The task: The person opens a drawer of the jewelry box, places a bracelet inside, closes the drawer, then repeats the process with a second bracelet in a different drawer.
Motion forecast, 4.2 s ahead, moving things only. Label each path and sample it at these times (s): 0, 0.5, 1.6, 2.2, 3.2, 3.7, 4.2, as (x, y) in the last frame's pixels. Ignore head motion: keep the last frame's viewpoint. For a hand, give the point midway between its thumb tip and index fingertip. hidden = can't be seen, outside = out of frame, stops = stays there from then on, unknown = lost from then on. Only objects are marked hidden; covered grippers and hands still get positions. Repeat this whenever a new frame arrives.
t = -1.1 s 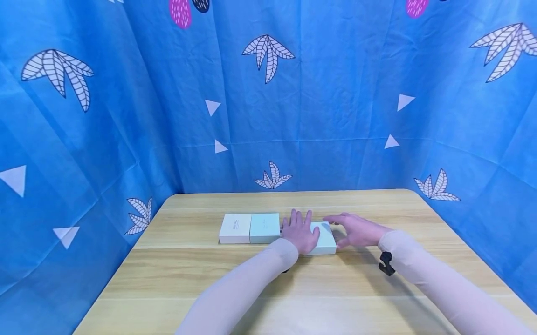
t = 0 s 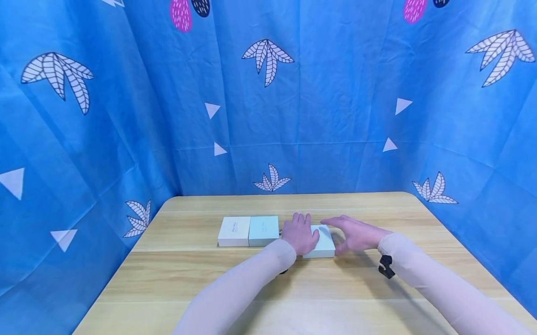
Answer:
mint green jewelry box: (321, 240) (318, 240) (318, 239) (310, 230) (296, 227) stops
left hand: (310, 222) (316, 225) (313, 236) (304, 227) (290, 223) stops
right hand: (326, 239) (325, 238) (322, 237) (314, 229) (300, 225) stops

